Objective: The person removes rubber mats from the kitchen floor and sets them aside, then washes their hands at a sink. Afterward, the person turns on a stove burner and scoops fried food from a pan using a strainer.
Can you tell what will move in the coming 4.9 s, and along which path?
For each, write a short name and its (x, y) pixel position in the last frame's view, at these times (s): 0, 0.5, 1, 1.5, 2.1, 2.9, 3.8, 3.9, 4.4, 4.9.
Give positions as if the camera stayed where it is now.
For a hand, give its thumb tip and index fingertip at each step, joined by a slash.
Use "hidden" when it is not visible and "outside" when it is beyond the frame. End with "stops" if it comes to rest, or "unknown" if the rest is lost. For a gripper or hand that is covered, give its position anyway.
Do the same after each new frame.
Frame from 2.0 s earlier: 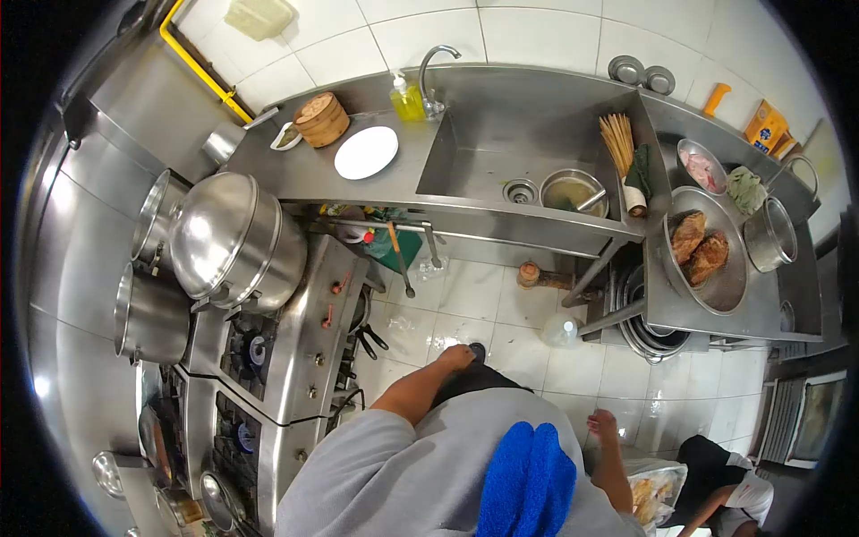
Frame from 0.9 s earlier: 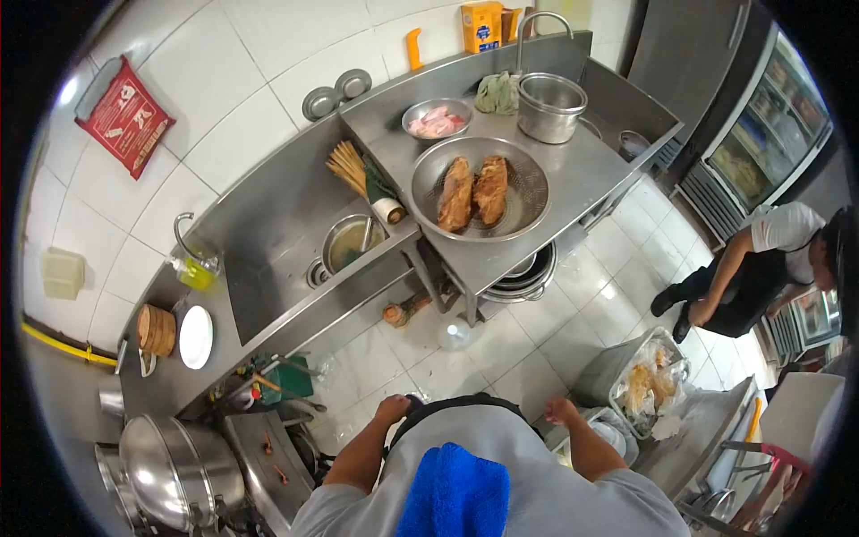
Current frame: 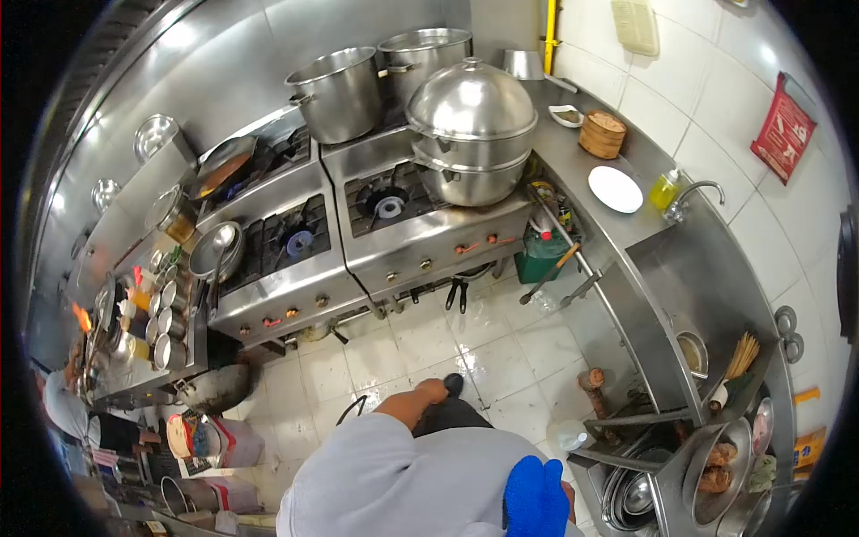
left hand: (448, 395)/(440, 392) (379, 396)/(379, 396) (304, 418)/(304, 423) (314, 329)/(319, 334) (314, 305)/(321, 309) (318, 298)/(322, 297) (284, 316)/(295, 316) (283, 314)/(293, 315) (288, 310)/(291, 312) (290, 310)/(290, 315)
right hand: (557, 482)/(554, 481) (513, 442)/(511, 446) (397, 356)/(403, 362) (390, 276)/(392, 278) (390, 274)/(395, 276) (392, 273)/(390, 275) (405, 321)/(409, 326) (403, 319)/(407, 323) (401, 329)/(405, 333) (392, 336)/(398, 341)

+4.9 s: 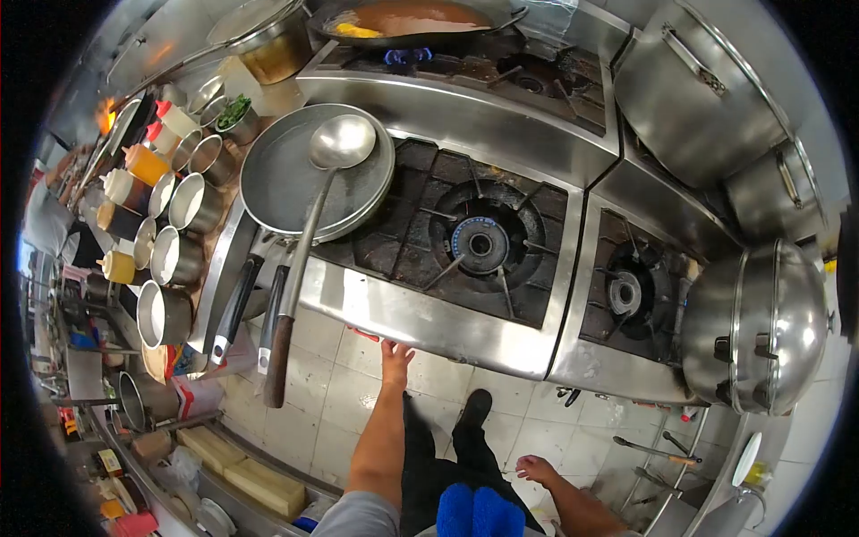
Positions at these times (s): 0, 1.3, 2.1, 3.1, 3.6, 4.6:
round mesh strainer with metal handle: (252, 16) (252, 16) (252, 16) outside outside (351, 3)
golden fried food piece: (357, 30) (357, 30) (357, 30) (357, 30) (357, 30) (342, 16)
steel ladle with wooden handle: (303, 244) (310, 226) (309, 247) stops
left hand: (404, 340)/(396, 336) (297, 460)/(296, 458) (244, 416)/(252, 414) (313, 497)/(323, 500) (281, 453)/(288, 454) (293, 451)/(294, 450)
right hand: (518, 462)/(517, 464) (295, 322)/(283, 340) (161, 208)/(168, 210) (238, 15)/(233, 14) outside (407, 20)/(419, 21)

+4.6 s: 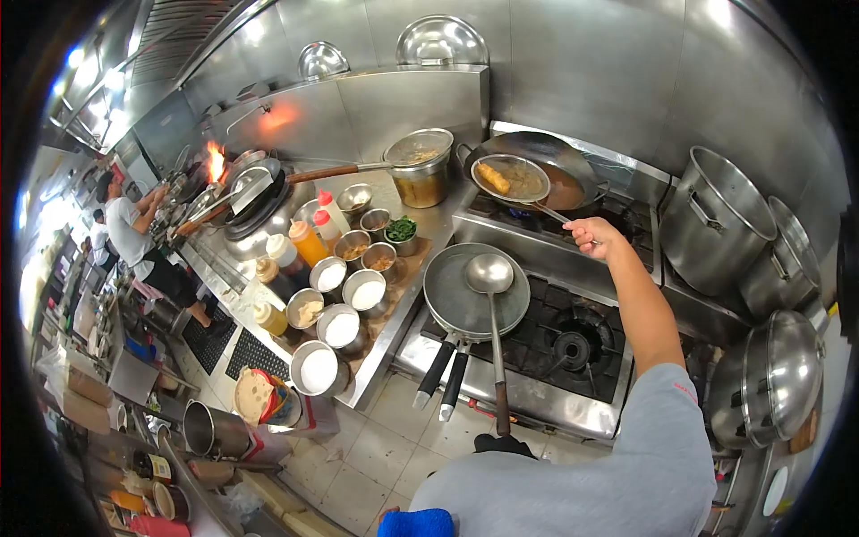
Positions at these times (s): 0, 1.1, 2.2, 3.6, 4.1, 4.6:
round mesh strainer with metal handle: (511, 179) (535, 152) hidden outside (400, 161) (424, 138)
golden fried food piece: (493, 177) (535, 136) hidden hidden hidden hidden
right hand: (570, 225)/(575, 227) (585, 216)/(585, 216) unknown

